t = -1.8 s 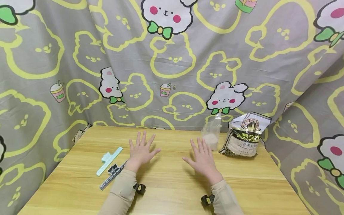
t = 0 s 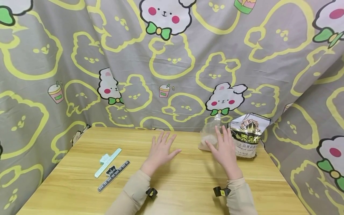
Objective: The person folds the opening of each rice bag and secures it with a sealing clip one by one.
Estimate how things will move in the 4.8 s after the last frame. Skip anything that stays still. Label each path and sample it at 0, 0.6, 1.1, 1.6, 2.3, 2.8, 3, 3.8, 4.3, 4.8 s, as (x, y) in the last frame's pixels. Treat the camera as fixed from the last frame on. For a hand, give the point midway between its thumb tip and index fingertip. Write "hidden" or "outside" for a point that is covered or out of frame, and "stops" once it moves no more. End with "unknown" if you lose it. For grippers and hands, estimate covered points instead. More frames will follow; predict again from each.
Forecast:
left hand: (179, 142) (187, 139) (193, 136) (197, 136) (202, 139) stops
right hand: (212, 134) (217, 129) (219, 127) (220, 128) (218, 130) (219, 131) (219, 131) (219, 134) stops

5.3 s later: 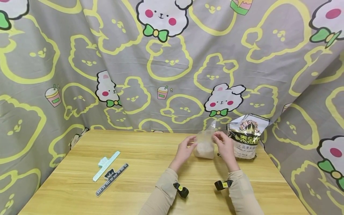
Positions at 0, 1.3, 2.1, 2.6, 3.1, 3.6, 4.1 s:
small clear bag of rice: (205, 144) (199, 147) (188, 150) (182, 151) (175, 151) (170, 152) (164, 153)
left hand: (198, 140) (191, 144) (180, 147) (173, 150) (167, 151) (161, 153) (154, 153)
right hand: (214, 137) (207, 138) (197, 143) (190, 145) (183, 148) (178, 150) (171, 151)

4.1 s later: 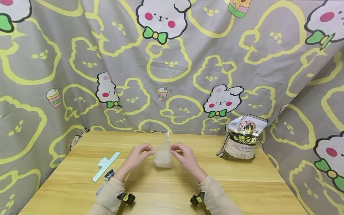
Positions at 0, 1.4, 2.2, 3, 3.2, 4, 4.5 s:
small clear bag of rice: (163, 153) (153, 153) (152, 154) stops
left hand: (154, 153) (142, 152) stops
right hand: (170, 151) (159, 139) (154, 139) (155, 141) (156, 142) stops

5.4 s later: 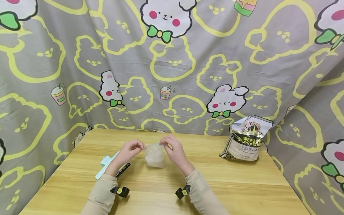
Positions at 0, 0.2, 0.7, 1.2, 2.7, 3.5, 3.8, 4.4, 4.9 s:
left hand: (142, 150) (142, 148) (144, 145) (147, 148) (147, 148) (152, 148) stops

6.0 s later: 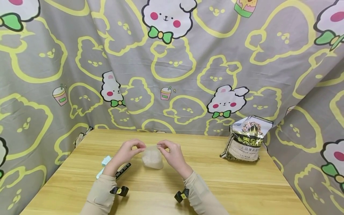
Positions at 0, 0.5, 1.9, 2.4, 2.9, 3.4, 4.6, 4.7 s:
black piano-key sealing clip: (120, 172) (120, 172) (120, 172) (120, 172) (116, 179) (116, 179) (116, 176) (116, 175)
left hand: (144, 150) (144, 151) (117, 165) (114, 171) (112, 174) (113, 174) (115, 171) (115, 169)

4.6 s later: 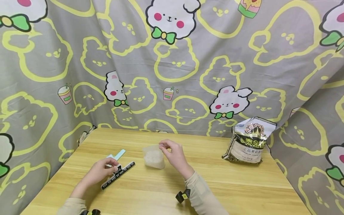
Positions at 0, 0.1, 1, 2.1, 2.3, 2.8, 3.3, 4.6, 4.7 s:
black piano-key sealing clip: (118, 174) (118, 173) (121, 162) (129, 151) (130, 149) (135, 147) (138, 145) (145, 147) (145, 147)
left hand: (117, 169) (117, 168) (117, 158) (124, 148) (126, 146) (131, 144) (133, 143) (142, 145) (142, 145)

